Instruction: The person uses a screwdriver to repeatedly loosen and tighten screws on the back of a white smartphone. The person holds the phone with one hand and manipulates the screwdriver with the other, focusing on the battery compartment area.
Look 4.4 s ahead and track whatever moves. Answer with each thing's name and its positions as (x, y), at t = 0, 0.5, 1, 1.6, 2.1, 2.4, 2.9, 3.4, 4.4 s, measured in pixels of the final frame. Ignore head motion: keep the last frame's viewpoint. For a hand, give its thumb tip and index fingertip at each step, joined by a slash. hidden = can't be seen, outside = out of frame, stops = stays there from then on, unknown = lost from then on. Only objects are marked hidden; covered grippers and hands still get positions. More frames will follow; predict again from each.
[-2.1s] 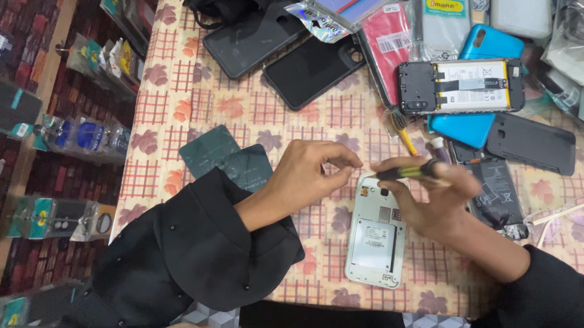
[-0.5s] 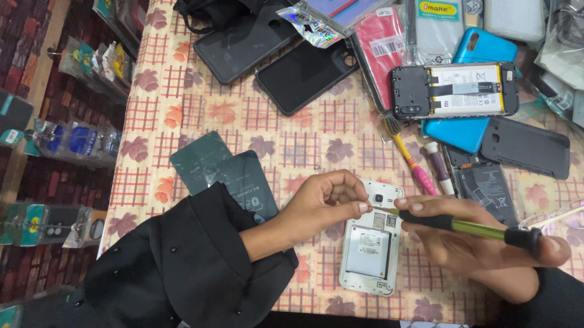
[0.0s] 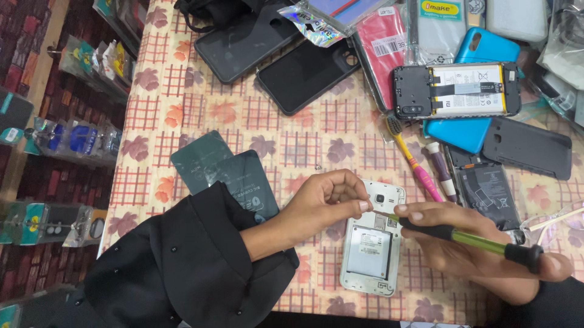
black and yellow-green screwdriver: (464, 238) (465, 235) (458, 236) (465, 233) (459, 182) (452, 181) (443, 175) (440, 178) (435, 180)
left hand: (366, 208)/(366, 199) (366, 209)/(367, 201) (364, 210)/(366, 202) (363, 209)/(369, 192) (359, 199)/(365, 191) (359, 199)/(366, 191) (359, 197)/(367, 189) (323, 155)/(321, 149) (306, 165)/(314, 160)
right hand: (423, 245)/(423, 214) (419, 245)/(428, 212) (407, 234)/(424, 214) (454, 243)/(441, 214) (421, 189)/(497, 173) (418, 190)/(488, 170) (420, 189)/(472, 162) (420, 197)/(467, 165) (421, 197)/(453, 172)

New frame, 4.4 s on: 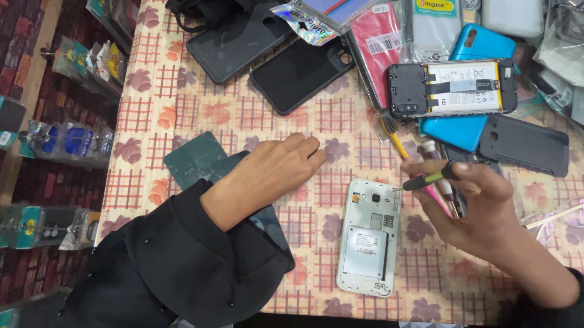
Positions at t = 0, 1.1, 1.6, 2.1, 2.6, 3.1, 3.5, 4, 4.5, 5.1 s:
black and yellow-green screwdriver: (429, 179) (435, 170) (433, 176) (436, 178) (443, 185) (441, 187) (467, 222) (446, 229) (442, 234) (445, 208)
left hand: (301, 165)/(308, 159) (349, 205)/(363, 199) (350, 203)/(360, 200) (352, 205)/(361, 197) (352, 206)/(363, 195) (353, 208)/(362, 197) (359, 218)/(373, 187) (359, 223)/(373, 189) (362, 224)/(374, 191) (360, 204)/(365, 172)
right hand: (416, 196)/(446, 170) (419, 192)/(464, 163) (417, 197)/(468, 170) (413, 192)/(475, 169) (413, 196)/(477, 173) (412, 200)/(475, 179) (423, 227)/(449, 200) (422, 249)/(431, 215) (449, 250)/(428, 221) (434, 224)/(494, 206)

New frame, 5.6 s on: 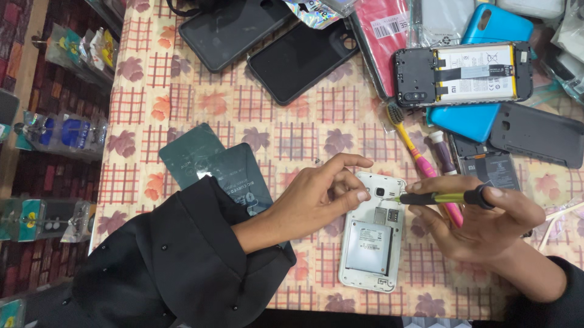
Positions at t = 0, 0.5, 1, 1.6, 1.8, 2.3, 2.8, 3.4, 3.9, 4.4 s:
black and yellow-green screwdriver: (440, 198) (433, 192) (431, 189) (429, 185) (431, 194) (427, 185) (422, 197) (405, 149) (401, 159) (470, 165)
white smartphone with open back: (371, 232) (370, 231) (370, 231) (370, 231) (370, 231) (370, 231) (371, 229) (361, 197) (361, 199) (366, 185)
left hand: (363, 198)/(368, 164) (356, 175)/(366, 147) (314, 146)/(318, 137) (305, 160)/(308, 151) (309, 164)/(311, 147) (350, 253)/(355, 240) (369, 299)/(366, 289) (372, 264)/(367, 254) (376, 265)/(361, 255) (349, 229)/(352, 223)
right hand: (417, 207)/(472, 186) (415, 208)/(457, 189) (411, 222)/(470, 202) (404, 209)/(448, 184) (404, 206)/(454, 186) (423, 204)/(455, 190) (462, 194)/(410, 186) (378, 160)/(430, 142) (381, 167)/(429, 153) (435, 167)/(532, 153)

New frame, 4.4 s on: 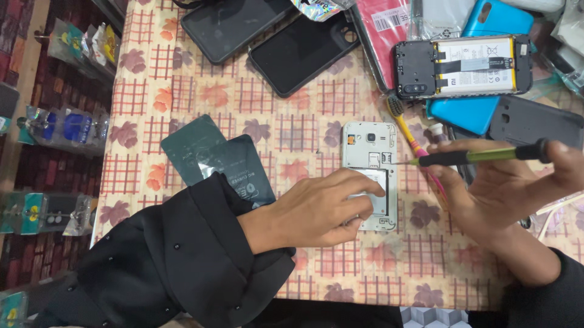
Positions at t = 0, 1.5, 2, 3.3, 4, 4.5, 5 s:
black and yellow-green screwdriver: (474, 157) (464, 193) (467, 197) (462, 222) (451, 230) (422, 240) (413, 237)
left hand: (352, 222)/(355, 216) (359, 231)/(358, 223) (362, 226)/(361, 220) (365, 238)/(357, 219) (361, 222)/(360, 214) (341, 155)/(333, 147) (332, 152)/(324, 140)
right hand: (438, 159)/(538, 142) (428, 205)/(465, 174) (427, 211)/(449, 178) (414, 216)/(439, 196) (413, 237)/(426, 218) (399, 244)/(402, 218) (406, 253)/(407, 220)

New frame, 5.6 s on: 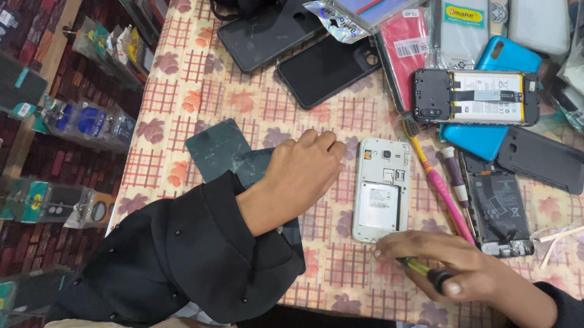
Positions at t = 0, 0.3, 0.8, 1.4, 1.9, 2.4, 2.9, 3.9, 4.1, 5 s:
black and yellow-green screwdriver: (417, 267) (414, 271) (415, 259) (425, 250) (419, 253) (425, 258) (419, 243) (427, 241) (430, 243) (428, 251)
left hand: (337, 170)/(333, 155) (318, 170)/(332, 155) (327, 156)/(342, 150) (330, 167)/(333, 157) (327, 164)/(336, 158) (329, 165)/(341, 150) (327, 166)/(335, 156) (350, 224)/(349, 223) (352, 228)/(345, 224) (342, 232)/(343, 232)
right hand: (441, 277)/(392, 257) (447, 283)/(397, 254) (402, 258)/(436, 265) (415, 250)/(401, 245) (410, 276)/(453, 252) (404, 257)/(449, 253) (419, 262)/(442, 247) (449, 248)/(412, 227) (435, 251)/(407, 221) (416, 262)/(391, 246)

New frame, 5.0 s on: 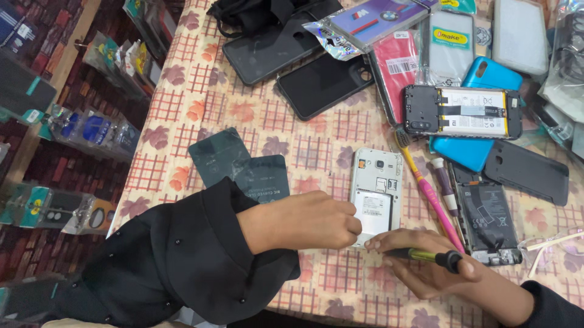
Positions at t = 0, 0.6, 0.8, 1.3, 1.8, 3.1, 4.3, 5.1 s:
black and yellow-green screwdriver: (418, 255) (417, 255) (414, 257) (415, 255) (416, 252) (409, 261) (392, 253) (389, 238)
left hand: (335, 237)/(336, 237) (344, 238)/(352, 239) (347, 243)/(351, 240) (346, 235)/(357, 234) (346, 233)/(354, 230) (346, 234)/(360, 232) (349, 230)/(360, 229) (309, 177)/(323, 168)
right hand: (407, 267)/(382, 251) (390, 267)/(381, 251) (389, 265)/(382, 250) (392, 266)/(381, 253) (393, 263)/(384, 246) (449, 268)/(382, 250) (392, 259)/(375, 240) (383, 249)/(404, 233)

